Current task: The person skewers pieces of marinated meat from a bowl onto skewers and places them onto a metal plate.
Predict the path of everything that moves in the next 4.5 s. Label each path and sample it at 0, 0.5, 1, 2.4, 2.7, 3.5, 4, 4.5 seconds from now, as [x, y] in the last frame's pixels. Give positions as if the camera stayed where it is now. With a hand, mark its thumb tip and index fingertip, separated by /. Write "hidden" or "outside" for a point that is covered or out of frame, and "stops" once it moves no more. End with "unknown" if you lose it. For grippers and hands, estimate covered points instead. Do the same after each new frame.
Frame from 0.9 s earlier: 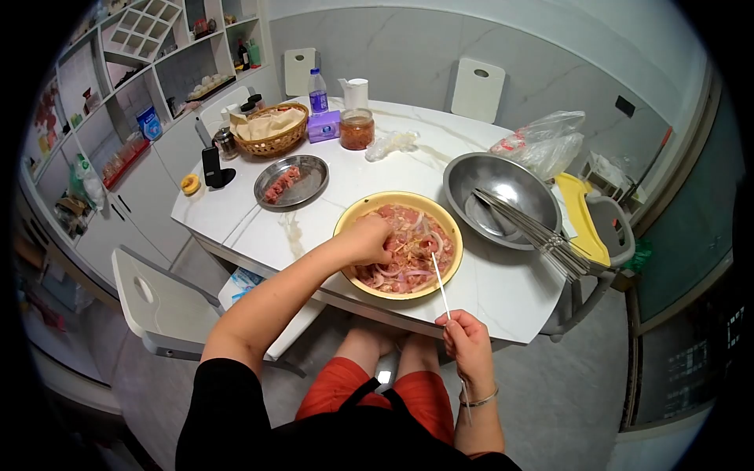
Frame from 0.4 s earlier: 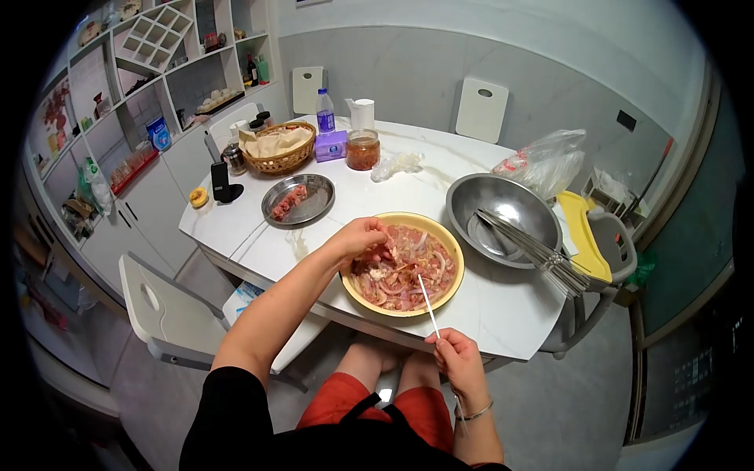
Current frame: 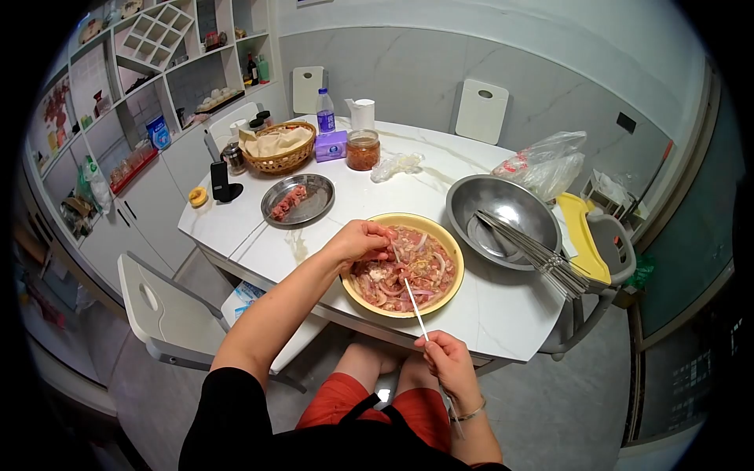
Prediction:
flat metal skewer: [426, 339] [424, 342] [424, 343] [417, 340] [430, 329] [441, 336] stops
piece of marinated meat: [389, 245] [386, 249] [386, 251] [401, 262] [415, 262] [425, 273] [431, 281] [426, 284]
left hand: [388, 242]/[394, 239] [388, 242]/[391, 242] [390, 242]/[391, 241] [396, 256]/[399, 252] [408, 266]/[410, 260] [379, 271]/[383, 271] [368, 248]/[379, 243] [379, 254]/[378, 252]
right hand: [426, 343]/[417, 344] [423, 344]/[413, 346] [423, 345]/[413, 346] [416, 333]/[407, 336] [428, 322]/[417, 324] unknown

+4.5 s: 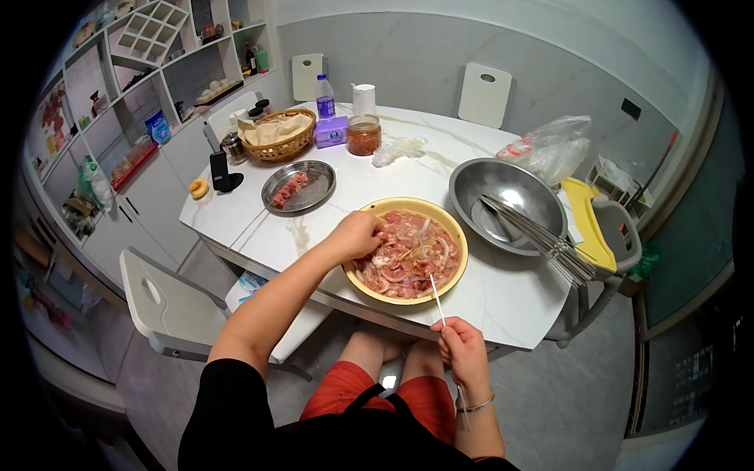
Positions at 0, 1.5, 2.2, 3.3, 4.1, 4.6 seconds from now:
flat metal skewer: [445, 329] [426, 334] [424, 334] [424, 328] [445, 328] [440, 331]
piece of marinated meat: [429, 270] [405, 276] [404, 276] [408, 265] [430, 268] [423, 271]
piece of marinated meat: [383, 237] [384, 235] [383, 237] [397, 242] [429, 259] [421, 263]
left hand: [381, 239]/[380, 238] [383, 231]/[383, 233] [384, 234]/[385, 234] [390, 240]/[390, 236] [377, 254]/[371, 250] [382, 259]/[375, 253]
right hand: [444, 327]/[434, 330] [424, 334]/[413, 335] [422, 333]/[412, 335] [421, 322]/[410, 324] [443, 324]/[433, 327] [438, 330]/[427, 330]

